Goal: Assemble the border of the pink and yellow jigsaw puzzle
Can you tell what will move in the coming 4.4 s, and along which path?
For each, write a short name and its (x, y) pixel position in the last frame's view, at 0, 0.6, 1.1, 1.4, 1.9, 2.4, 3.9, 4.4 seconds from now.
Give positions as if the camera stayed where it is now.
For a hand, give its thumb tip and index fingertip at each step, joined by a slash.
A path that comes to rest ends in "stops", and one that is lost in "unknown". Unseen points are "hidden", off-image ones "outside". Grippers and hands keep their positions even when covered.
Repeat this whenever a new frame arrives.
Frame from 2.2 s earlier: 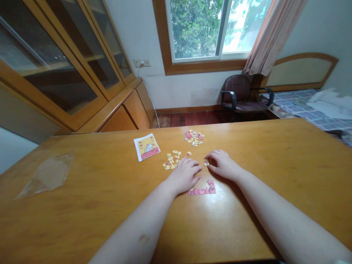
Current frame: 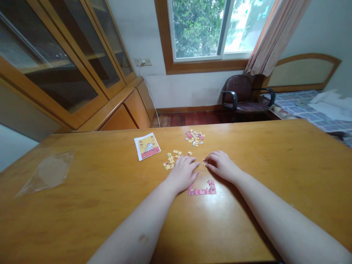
yellow puzzle piece: hidden (190, 164) (198, 166) (202, 167) (203, 169) (204, 171) (204, 165) (204, 165)
left hand: (197, 171)/(199, 164) (182, 161)/(183, 157) (195, 169)/(199, 167) (197, 172)/(201, 169) (199, 173)/(201, 174) (200, 175)/(203, 172) (199, 177)/(202, 166) unknown
right hand: (206, 165)/(206, 163) (208, 163)/(205, 163) (207, 162)/(205, 160) (206, 165)/(204, 164) (206, 170)/(205, 170) (208, 171)/(207, 170) (210, 163)/(208, 165) (210, 163)/(207, 165)

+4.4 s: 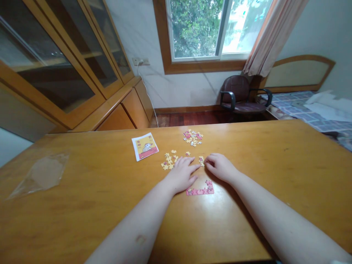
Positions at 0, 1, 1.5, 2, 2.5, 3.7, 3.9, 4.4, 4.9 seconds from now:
yellow patterned puzzle piece: hidden (190, 168) (190, 168) (190, 167) (187, 167) (196, 167) stops
right hand: (208, 163)/(205, 166) (204, 166)/(201, 158) (208, 163)/(205, 157) (207, 162)/(204, 157) unknown

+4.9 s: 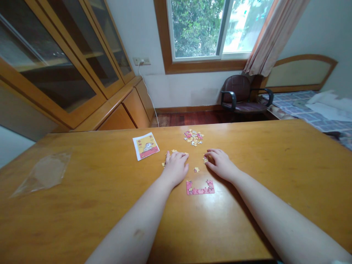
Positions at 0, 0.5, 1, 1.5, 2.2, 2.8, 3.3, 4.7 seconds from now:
yellow patterned puzzle piece: (196, 169) (196, 169) (193, 167) (191, 166) (189, 165) stops
left hand: (187, 164)/(189, 157) (188, 165)/(193, 156) (192, 169)/(196, 167) (189, 167)/(190, 166) (187, 165)/(187, 155) (189, 165)/(189, 154) (172, 152)/(173, 147) (160, 164)/(162, 165)

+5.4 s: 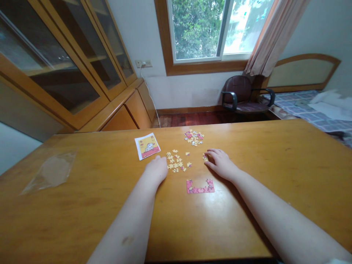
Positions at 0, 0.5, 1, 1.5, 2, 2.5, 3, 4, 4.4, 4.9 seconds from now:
yellow puzzle piece with dark marking: hidden (170, 157) (201, 175) stops
yellow edge puzzle piece: hidden hidden hidden hidden hidden hidden hidden (177, 167) (179, 166) (195, 167)
left hand: (165, 169)/(165, 167) (170, 161)/(172, 160) (200, 176)/(199, 176) (167, 160)/(171, 160) (172, 166)/(175, 163) (175, 166)/(176, 163) (175, 167)/(174, 166) (176, 169)/(177, 165) (178, 168)/(181, 168) (192, 167)/(195, 159)

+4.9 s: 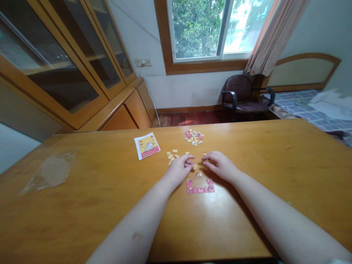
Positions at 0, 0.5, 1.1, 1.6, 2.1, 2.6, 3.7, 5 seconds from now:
yellow puzzle piece with dark marking: (199, 174) (199, 174) (199, 174) (199, 174) (199, 174) (198, 175) (209, 174) (208, 174)
yellow edge puzzle piece: (195, 166) (205, 169) (208, 176) (208, 175) (209, 177) hidden (210, 177) (210, 177)
left hand: (192, 166)/(195, 159) (204, 179)/(205, 176) (226, 217)/(217, 187) (226, 218)/(218, 187) (226, 213)/(217, 186) (229, 211)/(219, 187) stops
right hand: (204, 163)/(202, 162) (206, 169)/(208, 171) (209, 175)/(211, 176) (210, 177)/(211, 177) (210, 178)/(212, 177) (200, 174)/(200, 174) (210, 171)/(208, 171) (210, 158)/(208, 159)

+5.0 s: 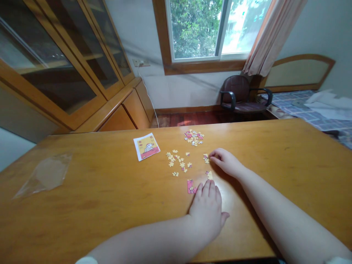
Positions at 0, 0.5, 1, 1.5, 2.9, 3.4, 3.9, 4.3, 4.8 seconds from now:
yellow edge puzzle piece: (175, 174) (175, 174) (175, 174) (175, 174) (176, 175) (181, 172) (199, 156) (204, 156) (209, 163)
left hand: (230, 212)/(218, 186) (230, 212)/(218, 187) (228, 212)/(218, 185) (225, 214)/(213, 184) (175, 175)/(177, 175) (180, 175)/(182, 176) (198, 160)/(200, 154) (202, 161)/(203, 157) (198, 162)/(200, 161)
right hand: (211, 159)/(208, 159) (208, 163)/(204, 159) (208, 162)/(204, 159) (207, 162)/(204, 159) (210, 154)/(208, 152) (209, 155)/(207, 153) (208, 162)/(206, 158) (207, 163)/(206, 161) (213, 165)/(210, 163)

